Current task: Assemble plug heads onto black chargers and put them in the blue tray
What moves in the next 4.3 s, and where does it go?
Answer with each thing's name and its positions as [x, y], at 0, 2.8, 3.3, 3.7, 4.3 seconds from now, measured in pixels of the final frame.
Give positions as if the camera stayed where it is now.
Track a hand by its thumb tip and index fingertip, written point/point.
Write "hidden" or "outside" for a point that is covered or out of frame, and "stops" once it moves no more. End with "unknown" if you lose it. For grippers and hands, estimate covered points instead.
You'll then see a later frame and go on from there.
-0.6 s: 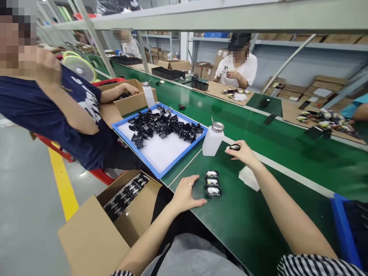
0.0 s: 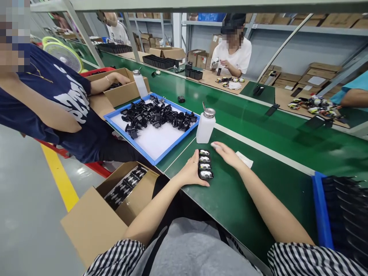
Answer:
black charger body: hidden hidden [221, 116] [230, 121] [209, 144]
left hand: [209, 187]/[196, 148] [209, 185]/[208, 150] [208, 178]/[199, 145] [207, 169]/[201, 148] [168, 131]/[168, 127]

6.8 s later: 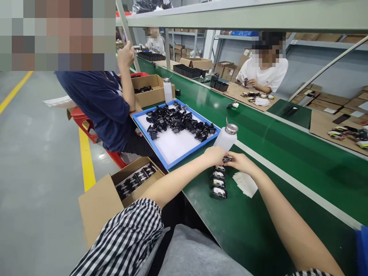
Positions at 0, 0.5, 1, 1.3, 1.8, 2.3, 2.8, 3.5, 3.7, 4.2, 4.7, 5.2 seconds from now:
black charger body: [227, 160] [224, 160] [222, 160] [223, 162] [225, 163] [226, 162] [227, 162] [228, 163] [221, 161] stops
black plug head: [227, 158] [225, 158] [222, 158] [224, 159] [226, 159] [227, 160] [228, 161] [228, 161] [222, 158] stops
black plug head: hidden hidden hidden hidden hidden hidden hidden hidden hidden [178, 128] [221, 160] [217, 166]
left hand: [224, 165]/[224, 161] [223, 164]/[224, 161] [210, 151]/[207, 149] [180, 130]/[177, 126] [224, 163]/[223, 153] [231, 169]/[226, 159] [231, 169]/[226, 159] [234, 171]/[226, 163] [213, 156]/[211, 151] [177, 131]/[179, 125] [215, 157]/[217, 158] [212, 170]/[215, 164]
right hand: [225, 163]/[221, 158] [224, 163]/[221, 160] [222, 161]/[220, 157] [229, 165]/[224, 157] [228, 166]/[228, 162] [229, 167]/[226, 163] [229, 167]/[229, 169] [230, 167]/[224, 167] [227, 165]/[221, 159] [235, 163]/[233, 157] [226, 164]/[225, 160] [221, 167]/[219, 163]

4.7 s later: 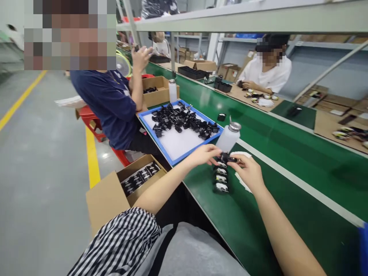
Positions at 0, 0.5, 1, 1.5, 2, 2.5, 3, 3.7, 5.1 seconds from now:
black charger body: [221, 117] [221, 117] [221, 117] [221, 117] [221, 117] [260, 135] [250, 157] [243, 179] [242, 179]
black plug head: [224, 157] [220, 163] [221, 164] [222, 164] [223, 163] [221, 166] [223, 163] stops
black plug head: hidden hidden hidden hidden hidden hidden hidden [177, 130] [188, 137]
left hand: [219, 154]/[221, 155] [216, 168]/[218, 161] [218, 168]/[222, 160] [220, 167]/[219, 164] [219, 167]/[218, 164] [225, 166]/[225, 163] [221, 165]/[223, 159] [178, 133]/[178, 128] [191, 141]/[189, 139]
right hand: [229, 161]/[228, 157] [225, 165]/[223, 161] [224, 166]/[221, 160] [224, 169]/[224, 164] [226, 169]/[224, 164] [256, 140]/[261, 133] [251, 167]/[249, 163] [242, 188]/[236, 174] unknown

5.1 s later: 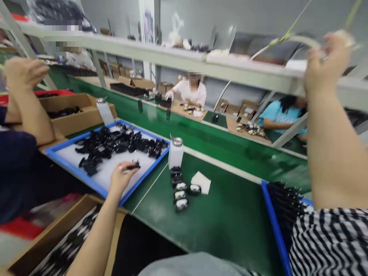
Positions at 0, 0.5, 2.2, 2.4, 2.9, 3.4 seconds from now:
black charger body: [177, 180] [177, 180] [177, 180] [177, 180] [176, 179] [279, 273]
black charger body: [176, 172] [176, 172] [176, 172] [176, 172] [176, 173] [279, 252]
black charger body: [195, 189] hidden [200, 189] [196, 186] [190, 171] outside
black plug head: [176, 169] [176, 169] [176, 169] [176, 169] [176, 170] [283, 246]
black plug head: [177, 177] [177, 177] [177, 177] [177, 177] [176, 176] [278, 262]
black plug head: [133, 166] [193, 182] [200, 186] [197, 180] [192, 165] outside
left hand: [138, 170]/[135, 168] [191, 187]/[191, 176] [183, 189]/[186, 183] [164, 190]/[164, 170] [177, 185]/[175, 170] outside/[273, 242]
right hand: [296, 62]/[292, 51] [193, 188]/[192, 181] [199, 193]/[198, 190] [198, 184]/[199, 183] [194, 169]/[194, 166] outside

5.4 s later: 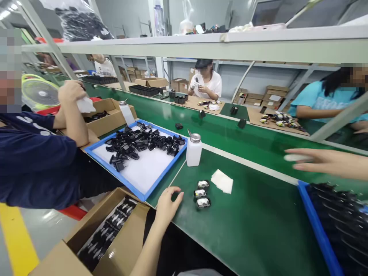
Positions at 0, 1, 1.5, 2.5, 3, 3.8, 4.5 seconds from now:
black charger body: [179, 126] [214, 129] [227, 147] [198, 175] stops
black plug head: hidden hidden hidden [171, 152] [184, 154] [198, 167] [196, 171]
left hand: [181, 192]/[181, 191] [174, 190]/[176, 193] [177, 191]/[177, 193] [168, 150]/[170, 150] [180, 150]/[181, 152] [192, 170]/[194, 161] [199, 177]/[199, 169]
right hand: [286, 164]/[283, 154] [210, 134]/[214, 123] [215, 152]/[223, 142] [198, 177]/[195, 171] [195, 153]/[192, 151] [200, 167]/[199, 164] [200, 174]/[197, 170]

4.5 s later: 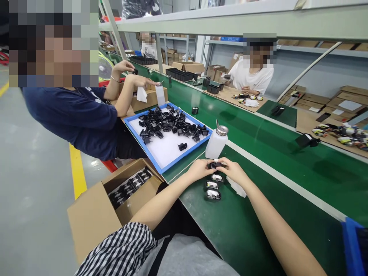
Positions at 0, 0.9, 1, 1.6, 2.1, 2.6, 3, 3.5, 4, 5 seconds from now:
black charger body: [214, 167] [222, 167] [220, 168] [220, 167] [217, 167] [218, 167] [218, 171] stops
black plug head: [214, 164] [222, 165] [221, 165] [220, 164] [217, 164] stops
black plug head: [183, 146] [183, 146] [183, 146] [183, 146] [183, 146] [183, 146] [187, 147] [223, 176] [218, 176] [221, 174]
left hand: [216, 171]/[217, 163] [217, 170]/[218, 171] unknown
right hand: [218, 168]/[215, 163] [218, 169]/[216, 166] [218, 169]/[215, 166] [219, 168]/[216, 167] [217, 169]/[215, 167] [217, 169]/[215, 165] [233, 161]/[229, 159] [223, 179]/[220, 174] [222, 179]/[215, 172] [221, 182]/[217, 177]

